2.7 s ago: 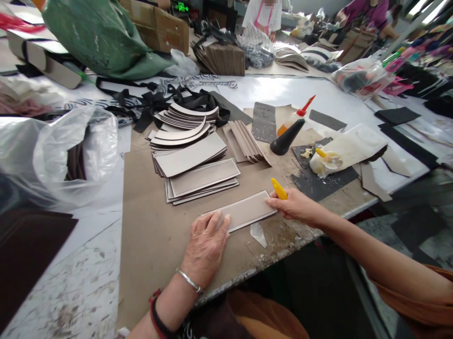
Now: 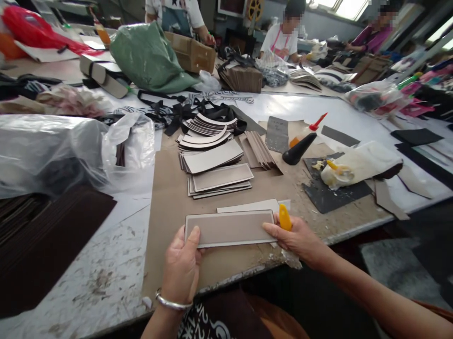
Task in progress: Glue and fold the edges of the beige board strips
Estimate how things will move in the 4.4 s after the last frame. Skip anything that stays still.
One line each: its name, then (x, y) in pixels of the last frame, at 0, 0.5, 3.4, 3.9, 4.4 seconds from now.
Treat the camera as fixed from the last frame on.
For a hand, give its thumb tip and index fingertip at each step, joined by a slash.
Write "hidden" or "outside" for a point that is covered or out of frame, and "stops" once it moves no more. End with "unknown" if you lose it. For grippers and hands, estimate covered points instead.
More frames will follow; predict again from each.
yellow-handled glue brush: (285, 220) (285, 214) (420, 202) (399, 165) (391, 150)
beige panel with pale border: (230, 229) (239, 225) hidden hidden (220, 179)
right hand: (263, 224)/(266, 232) (267, 219)/(282, 230) unknown

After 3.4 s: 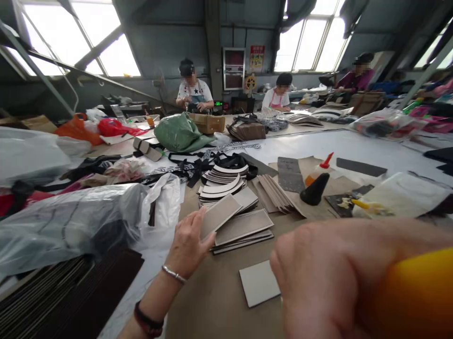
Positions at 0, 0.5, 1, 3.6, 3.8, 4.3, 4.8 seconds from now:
yellow-handled glue brush: (414, 297) (406, 236) (402, 207) outside outside (320, 261) (298, 260)
pale grey rectangular board: (260, 282) (260, 282) (275, 279) (273, 263) stops

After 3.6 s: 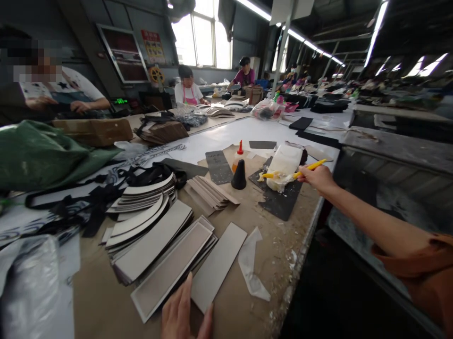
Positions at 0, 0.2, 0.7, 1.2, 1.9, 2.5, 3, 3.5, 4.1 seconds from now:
yellow-handled glue brush: (310, 168) (313, 169) (250, 253) (238, 257) (245, 254) (243, 313) (236, 288) (254, 273) (264, 237)
right hand: (299, 165)/(300, 169) (303, 166)/(306, 169) (240, 259)/(243, 252) (228, 262)/(232, 259) (240, 258)/(234, 257) (236, 304)/(225, 302) (224, 292)/(225, 291) (239, 277)/(241, 274) (255, 237)/(256, 237)

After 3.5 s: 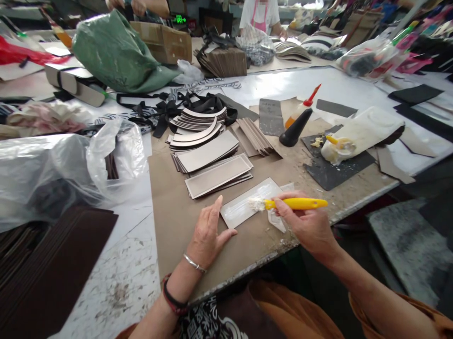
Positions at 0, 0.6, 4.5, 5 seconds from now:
yellow-handled glue brush: (290, 203) (308, 185) (280, 159) (296, 156)
right hand: (275, 200)/(275, 201) (298, 182)/(298, 183) (287, 156)/(279, 156) unknown

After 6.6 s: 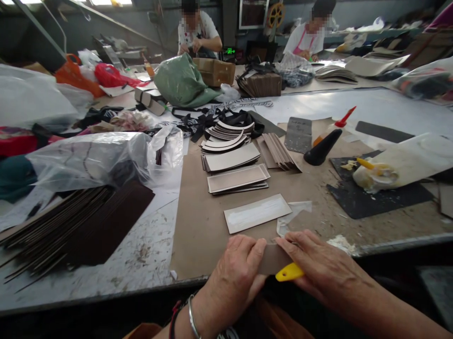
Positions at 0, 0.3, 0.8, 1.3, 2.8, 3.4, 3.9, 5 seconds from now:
yellow-handled glue brush: (291, 272) (301, 258) (287, 227) (265, 221) (261, 220) (261, 219) (284, 210) (291, 210)
thin beige strip: (273, 258) (269, 246) (266, 220) (251, 217) (248, 217) (246, 217) (253, 214) (256, 214)
left hand: (260, 272)/(269, 244) (246, 248)/(242, 214) (230, 232)/(224, 199) (232, 233)/(221, 198) (226, 231)/(228, 222) (226, 231)/(232, 220) (226, 232)/(233, 221) (235, 233)/(235, 221)
right hand: (304, 264)/(278, 242) (306, 255)/(287, 233) (286, 226)/(274, 210) (267, 222)/(256, 210) (262, 221)/(256, 211) (262, 221)/(257, 212) (283, 219)/(275, 202) (288, 215)/(282, 205)

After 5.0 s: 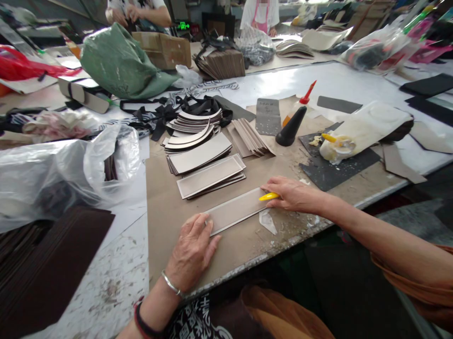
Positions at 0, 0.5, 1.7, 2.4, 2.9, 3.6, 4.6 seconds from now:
yellow-handled glue brush: (270, 197) (270, 197) (271, 218) (268, 178) (251, 186) (253, 175) (236, 232)
pale grey rectangular board: (236, 210) (236, 210) (240, 207) (242, 213) (237, 231) (237, 225) (217, 208)
thin beige strip: (236, 210) (238, 207) (239, 206) (240, 213) (235, 235) (235, 229) (208, 212)
left hand: (218, 237)/(215, 224) (248, 238)/(240, 208) (252, 231)/(239, 205) (234, 220)/(228, 210) (233, 220)/(231, 230) (235, 205)/(236, 199) (197, 185)/(202, 189)
right hand: (268, 203)/(261, 193) (268, 204)/(262, 194) (273, 212)/(253, 203) (256, 188)/(269, 191) (240, 191)/(250, 196) (235, 183)/(244, 189) (219, 239)/(233, 245)

